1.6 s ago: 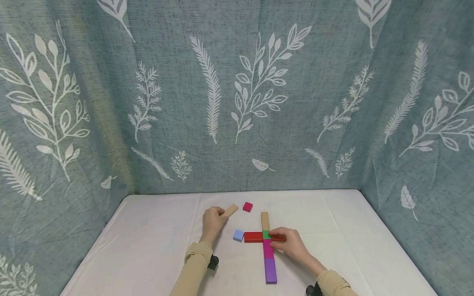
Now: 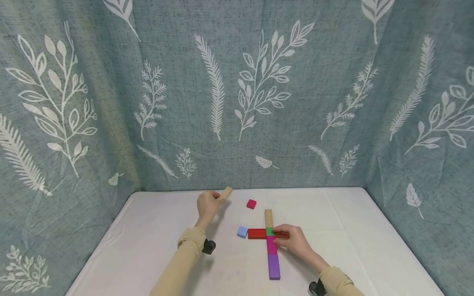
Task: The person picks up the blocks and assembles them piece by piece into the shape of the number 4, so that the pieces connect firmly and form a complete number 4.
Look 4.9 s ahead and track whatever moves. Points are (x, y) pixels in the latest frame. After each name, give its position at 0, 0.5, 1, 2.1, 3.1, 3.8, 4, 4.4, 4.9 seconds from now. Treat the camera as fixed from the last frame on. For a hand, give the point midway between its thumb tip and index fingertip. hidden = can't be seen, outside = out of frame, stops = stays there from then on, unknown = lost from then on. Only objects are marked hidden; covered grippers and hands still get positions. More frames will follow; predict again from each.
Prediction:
long plain wooden block: (224, 195) (233, 200) (245, 205) (250, 218) stops
left hand: (214, 196) (224, 199) (233, 207) (239, 218) (239, 220) (237, 213) (237, 209) (236, 202) (232, 194)

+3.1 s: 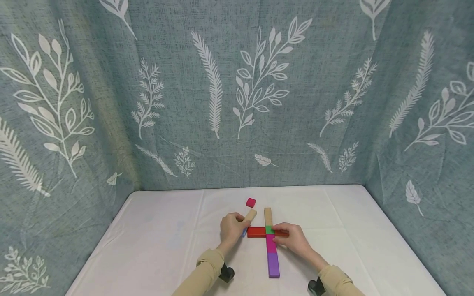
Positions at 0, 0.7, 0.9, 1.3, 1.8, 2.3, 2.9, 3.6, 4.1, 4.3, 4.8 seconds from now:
left hand: (238, 218) (237, 211) (236, 208) (235, 201) (231, 192) (230, 184) (235, 188) (240, 198) (240, 201) (241, 202) (235, 199)

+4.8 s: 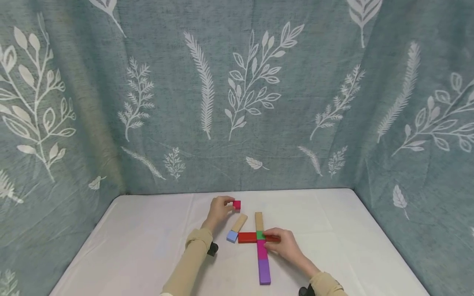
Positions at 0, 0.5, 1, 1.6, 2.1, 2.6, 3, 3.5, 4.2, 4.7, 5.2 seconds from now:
small crimson square block: (236, 205) (228, 194) (233, 184) (246, 192) (247, 198) (248, 206) (247, 207) stops
left hand: (226, 202) (218, 191) (222, 182) (234, 189) (236, 194) (236, 201) stops

